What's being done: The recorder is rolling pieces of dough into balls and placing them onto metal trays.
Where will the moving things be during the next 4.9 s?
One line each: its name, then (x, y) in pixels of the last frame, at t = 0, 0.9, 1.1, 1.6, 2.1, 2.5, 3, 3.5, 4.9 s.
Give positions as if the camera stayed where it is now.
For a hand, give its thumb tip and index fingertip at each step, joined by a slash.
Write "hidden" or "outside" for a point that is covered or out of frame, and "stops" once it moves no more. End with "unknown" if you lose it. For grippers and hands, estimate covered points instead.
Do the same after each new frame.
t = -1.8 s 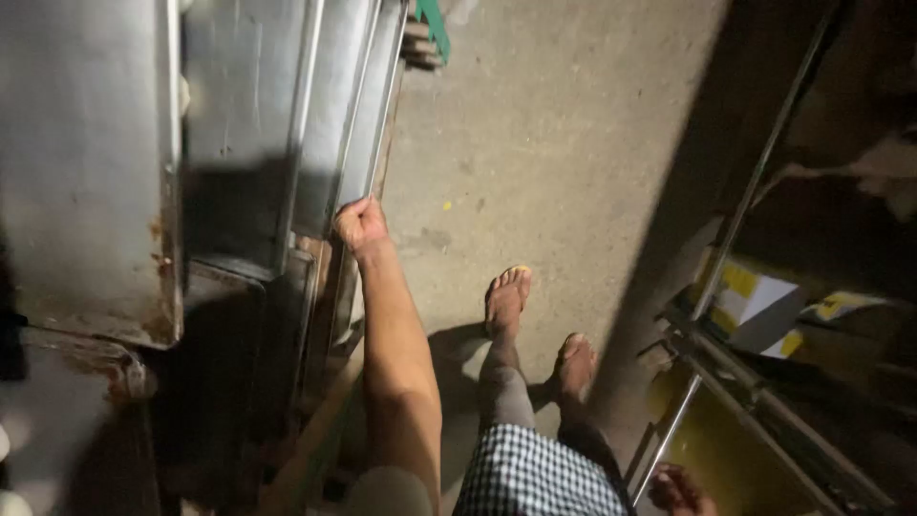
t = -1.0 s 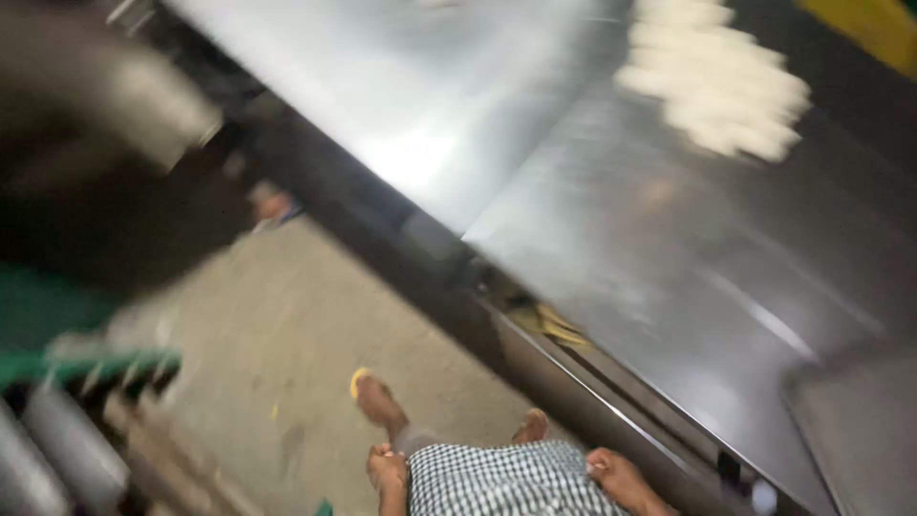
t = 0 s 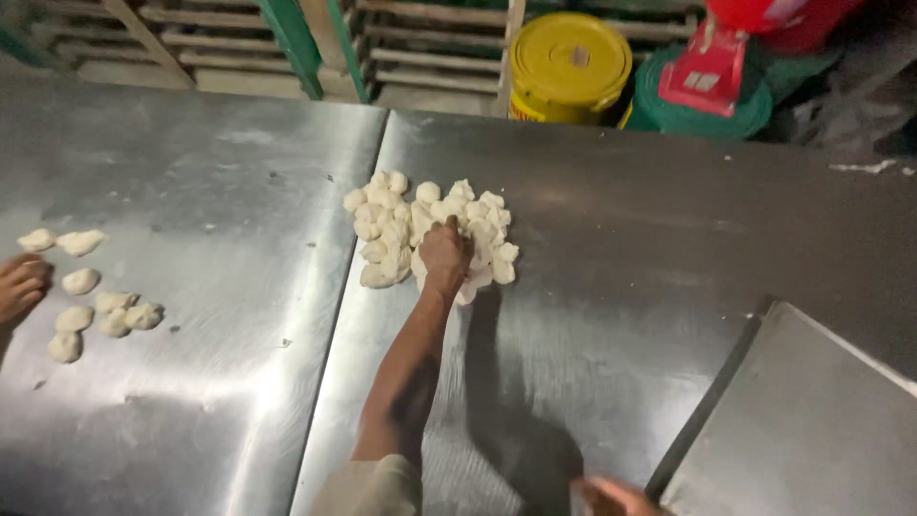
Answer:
white dough ball: hidden (604, 439) (611, 461) hidden hidden hidden hidden (639, 432) outside
left hand: (468, 241)/(457, 226) (456, 461)/(446, 432) (484, 442)/(472, 421) (477, 458)/(469, 438) (494, 428)/(492, 407) (506, 349)/(493, 335) (470, 375)/(461, 361) (472, 411)/(466, 391) (732, 408)/(742, 382)

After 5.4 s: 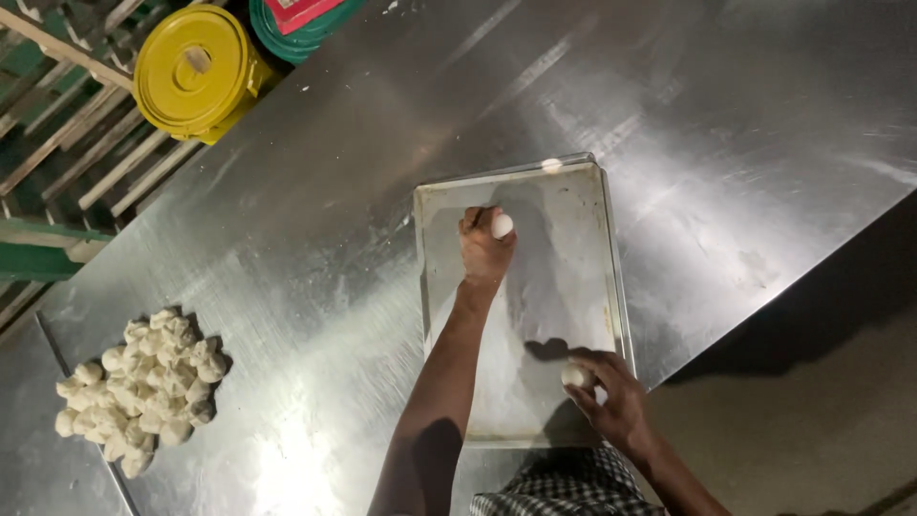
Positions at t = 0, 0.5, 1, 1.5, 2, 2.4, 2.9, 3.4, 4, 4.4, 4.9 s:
white dough ball: (576, 377) (507, 261) (502, 268) stops
white dough ball: hidden hidden hidden (137, 424) (80, 509) (339, 422) (372, 431) hidden hidden hidden hidden
left hand: (511, 228)/(502, 210) (423, 303)/(394, 282) (257, 453)/(248, 447) (168, 363)/(152, 350) (164, 490)/(135, 490) (302, 451)/(288, 447) (303, 487)/(286, 481) (310, 453)/(303, 442) (299, 459)/(285, 446) (278, 400)/(265, 398) (268, 436)/(255, 429)
right hand: (567, 383)/(572, 357) (502, 266)/(511, 246) (528, 269)/(542, 260) (206, 404)/(177, 388) (217, 459)/(203, 434) (366, 397)/(369, 379) (392, 414)/(396, 405) (361, 415)/(354, 407) (352, 412)/(343, 402) (355, 339)/(353, 331) (372, 350)/(371, 341)

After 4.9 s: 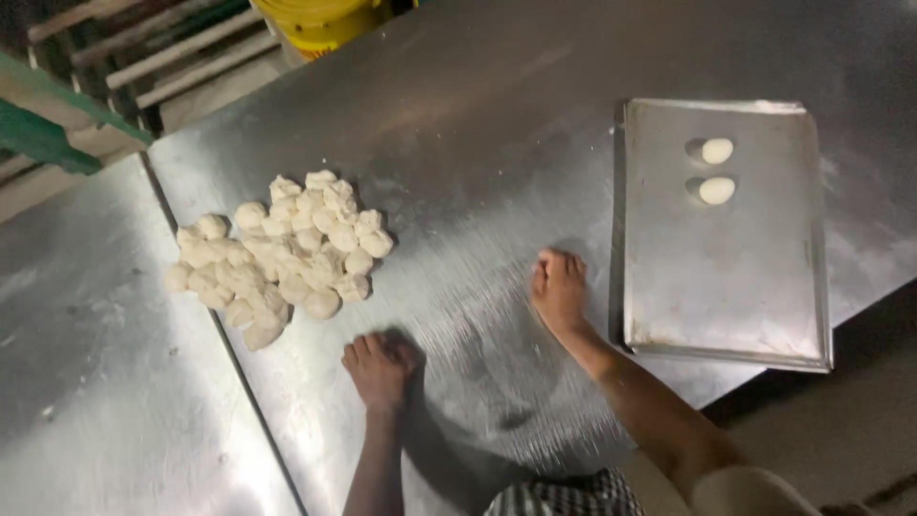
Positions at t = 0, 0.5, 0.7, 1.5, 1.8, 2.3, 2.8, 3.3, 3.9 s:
white dough ball: hidden (459, 344) (617, 307) (731, 231) (709, 246) stops
white dough ball: hidden (572, 324) (684, 382) (761, 303) (747, 276) (711, 294) stops
white dough ball: hidden hidden hidden hidden hidden hidden (381, 257) (385, 301) hidden
left hand: (396, 353)/(385, 343) (461, 339)/(445, 322) (596, 308)/(591, 281) (694, 248)/(681, 221) (603, 270)/(576, 260) (409, 365)/(395, 362) (309, 254)/(290, 241) (413, 493)/(397, 479) (451, 339)/(432, 339)
right hand: (537, 273)/(543, 261) (556, 330)/(554, 302) (665, 382)/(663, 358) (728, 319)/(740, 289) (709, 285)/(727, 261) (713, 291)/(738, 273) (472, 355)/(461, 337) (356, 313)/(349, 296) (490, 303)/(505, 283)

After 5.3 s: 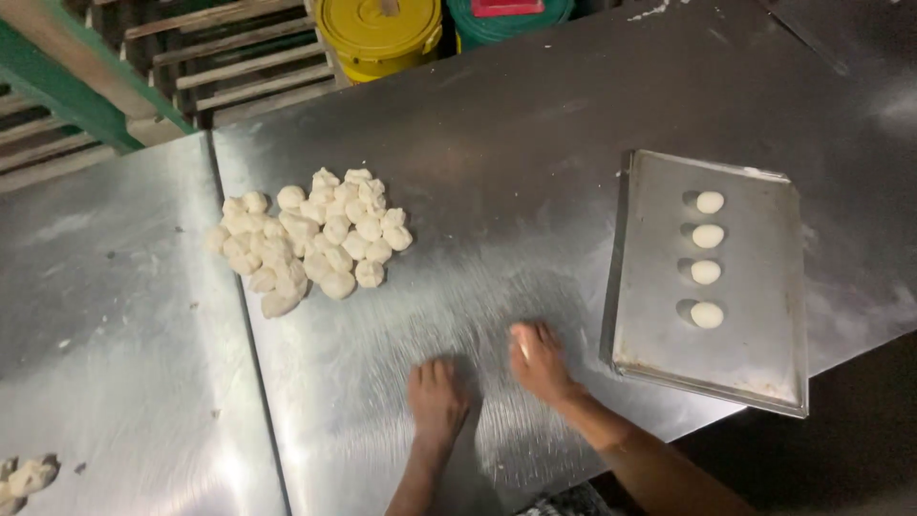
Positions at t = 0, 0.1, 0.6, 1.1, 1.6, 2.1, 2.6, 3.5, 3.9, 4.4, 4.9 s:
white dough ball: hidden hidden hidden hidden (510, 305) (656, 211) (653, 220) (678, 209) stops
white dough ball: (521, 347) (550, 364) (530, 329) (562, 313) (599, 296) (745, 232) (737, 235) (764, 227) stops
white dough ball: hidden hidden hidden hidden hidden hidden hidden hidden (390, 390) (410, 411) (426, 427)
white dough ball: hidden hidden hidden hidden hidden hidden hidden hidden (355, 289) (519, 349) (549, 376)
left hand: (454, 377)/(444, 365) (434, 404)/(424, 387) (457, 364)/(450, 351) (440, 327)/(428, 323) (509, 319)/(505, 296) (640, 227)/(643, 206) (636, 228)/(640, 206) (367, 286)/(352, 270) (408, 402)/(387, 383) (416, 420)/(392, 411) (432, 432)/(419, 418)
right hand: (521, 339)/(520, 324) (539, 351)/(538, 335) (528, 324)/(530, 311) (527, 296)/(542, 283) (591, 308)/(596, 281) (725, 241)/(737, 223) (716, 237)/(726, 221) (564, 355)/(558, 341) (373, 299)/(352, 291) (522, 360)/(524, 338) (540, 381)/(540, 368)

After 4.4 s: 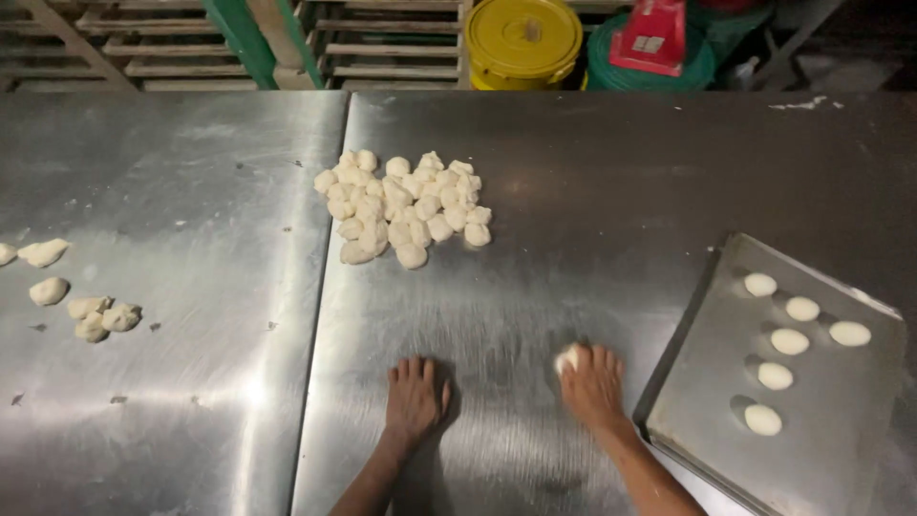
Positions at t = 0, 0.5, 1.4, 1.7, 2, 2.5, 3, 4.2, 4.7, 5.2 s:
white dough ball: (452, 368) (463, 398) hidden hidden hidden hidden (533, 337) (746, 319) (772, 315) (772, 315)
white dough ball: (567, 360) (590, 397) (582, 388) (579, 385) (594, 379) (619, 370) (646, 361) (851, 366) stops
white dough ball: hidden hidden hidden hidden hidden hidden hidden hidden (486, 236) (467, 224)
left hand: (451, 385)/(433, 368) (461, 402)/(454, 385) (496, 338)/(482, 327) (492, 383)/(495, 366) (508, 322)/(499, 311) (478, 334)/(471, 319) (526, 345)/(525, 334) (722, 332)/(727, 295) (470, 293)/(465, 274) (447, 304)/(442, 293)
right hand: (567, 371)/(576, 351) (577, 397)/(581, 385) (597, 337)/(605, 332) (577, 380)/(581, 368) (625, 323)/(632, 315) (615, 352)/(620, 343) (626, 366)/(635, 345) (808, 362)/(844, 356) (727, 382)/(732, 373) (467, 248)/(486, 217)

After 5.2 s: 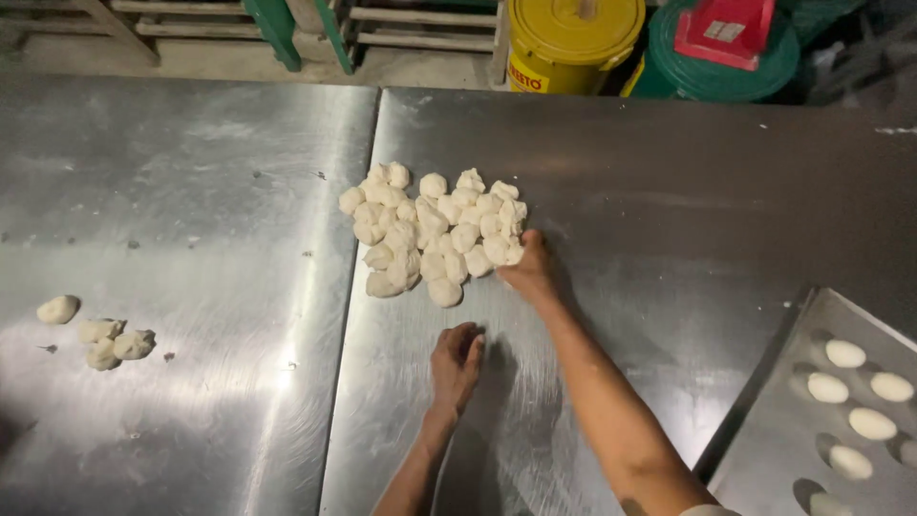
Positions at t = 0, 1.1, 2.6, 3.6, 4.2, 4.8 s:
white dough ball: hidden hidden hidden (831, 418) (820, 399) (838, 430)
white dough ball: (503, 251) hidden hidden outside outside outside
left hand: (480, 340)/(473, 325) (522, 452)/(519, 431) (514, 362)/(505, 347) (785, 418)/(796, 393) (784, 405)/(792, 360) (488, 297)/(455, 276)
right hand: (501, 274)/(522, 240) (605, 439)/(606, 430) (666, 360)/(679, 353) (878, 463)/(912, 452) (857, 450)/(888, 436) (735, 437)/(737, 422)

